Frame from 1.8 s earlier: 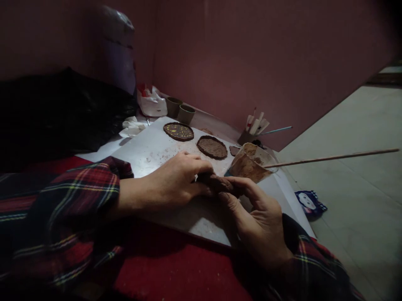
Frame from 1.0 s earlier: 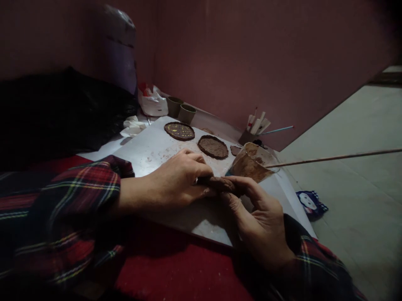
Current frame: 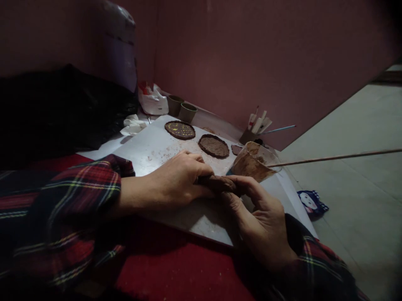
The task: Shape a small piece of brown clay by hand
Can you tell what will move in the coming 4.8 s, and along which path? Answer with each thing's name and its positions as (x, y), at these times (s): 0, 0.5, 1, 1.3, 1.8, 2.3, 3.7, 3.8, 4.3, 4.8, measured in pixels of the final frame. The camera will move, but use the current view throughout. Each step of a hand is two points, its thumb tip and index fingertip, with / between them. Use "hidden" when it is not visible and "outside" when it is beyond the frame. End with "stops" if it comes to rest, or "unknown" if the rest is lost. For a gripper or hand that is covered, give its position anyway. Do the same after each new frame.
left hand: (213, 190)/(209, 188) (217, 191)/(210, 191) (216, 189)/(213, 190) (218, 187)/(224, 178) (221, 189)/(213, 188) (221, 189)/(218, 183) (215, 188)/(212, 188) (215, 188)/(212, 189) (215, 188)/(213, 189) (215, 188)/(219, 188)

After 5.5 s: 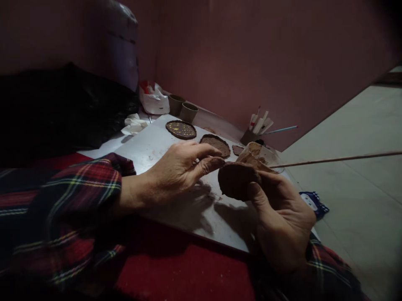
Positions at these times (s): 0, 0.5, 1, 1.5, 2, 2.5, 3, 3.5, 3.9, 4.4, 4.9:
small brown clay disc: (238, 181) (236, 180) (225, 182) (223, 182) (223, 180) (221, 179) (220, 179) (223, 179) stops
left hand: (224, 162)/(226, 159) (222, 162)/(227, 157) (215, 178)/(218, 178) (215, 178)/(228, 177) (214, 178)/(218, 177) (210, 175)/(227, 164) (214, 182)/(223, 167) (214, 175)/(227, 168) (208, 184)/(219, 174) (209, 177)/(226, 178) (210, 175)/(222, 163)
right hand: (249, 184)/(252, 174) (247, 178)/(247, 173) (234, 186)/(229, 177) (229, 188)/(226, 176) (231, 187)/(224, 178) (231, 184)/(230, 166) (231, 185)/(224, 176) (228, 187)/(226, 173) (226, 187)/(224, 179) (227, 187)/(231, 171) (231, 189)/(235, 171)

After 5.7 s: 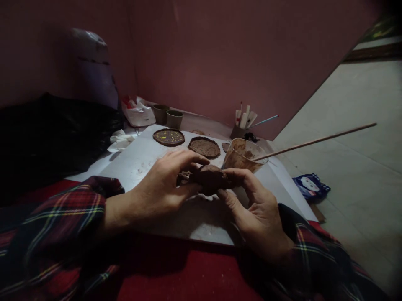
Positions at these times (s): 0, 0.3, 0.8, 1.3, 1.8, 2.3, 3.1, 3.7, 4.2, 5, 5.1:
left hand: (202, 184)/(210, 167) (202, 184)/(215, 172) (201, 186)/(207, 182) (207, 190)/(209, 168) (201, 180)/(216, 174) (197, 191)/(200, 187) (201, 194)/(207, 178) (202, 178)/(209, 173) (196, 189)/(205, 178) (202, 185)/(210, 167) (200, 192)/(211, 167)

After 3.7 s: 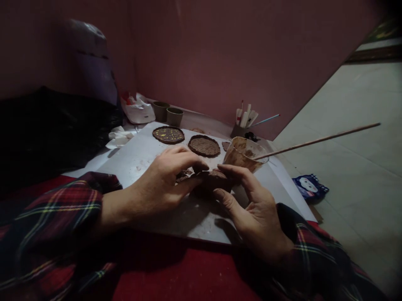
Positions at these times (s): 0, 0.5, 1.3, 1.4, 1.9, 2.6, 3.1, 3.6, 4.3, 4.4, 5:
left hand: (201, 176)/(208, 171) (195, 187)/(204, 177) (201, 183)/(210, 165) (199, 190)/(210, 165) (197, 178)/(208, 161) (194, 187)/(207, 173) (198, 180)/(206, 175) (199, 188)/(205, 185) (202, 183)/(207, 182) (202, 183)/(208, 179) (200, 181)/(204, 185)
right hand: (217, 189)/(220, 169) (218, 188)/(217, 174) (219, 188)/(215, 179) (219, 188)/(215, 180) (222, 187)/(219, 179) (221, 188)/(218, 178) (219, 191)/(221, 171) (221, 189)/(216, 179) (215, 193)/(214, 177) (216, 193)/(215, 177) (218, 192)/(219, 177)

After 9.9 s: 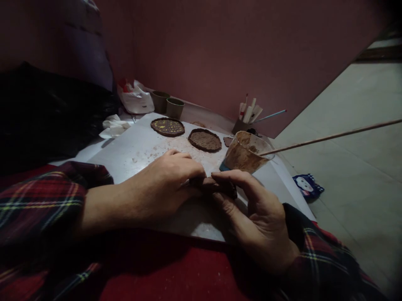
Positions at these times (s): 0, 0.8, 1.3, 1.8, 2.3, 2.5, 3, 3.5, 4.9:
small brown clay disc: (217, 186) (217, 186) (217, 186) (217, 187) (216, 187) (216, 187) (212, 183) (213, 187) (232, 173)
left hand: (198, 183)/(197, 189) (198, 183)/(197, 188) (199, 184)/(197, 190) (198, 185)/(197, 190) (199, 187)/(200, 192) (199, 185)/(200, 189) (203, 182)/(207, 180) (201, 182)/(206, 185) (208, 212)/(182, 228)
right hand: (216, 195)/(215, 179) (217, 194)/(215, 179) (216, 195)/(214, 179) (216, 195)/(214, 179) (218, 194)/(221, 171) (218, 192)/(217, 176) (220, 191)/(218, 178) (215, 192)/(214, 181) (236, 176)/(241, 168)

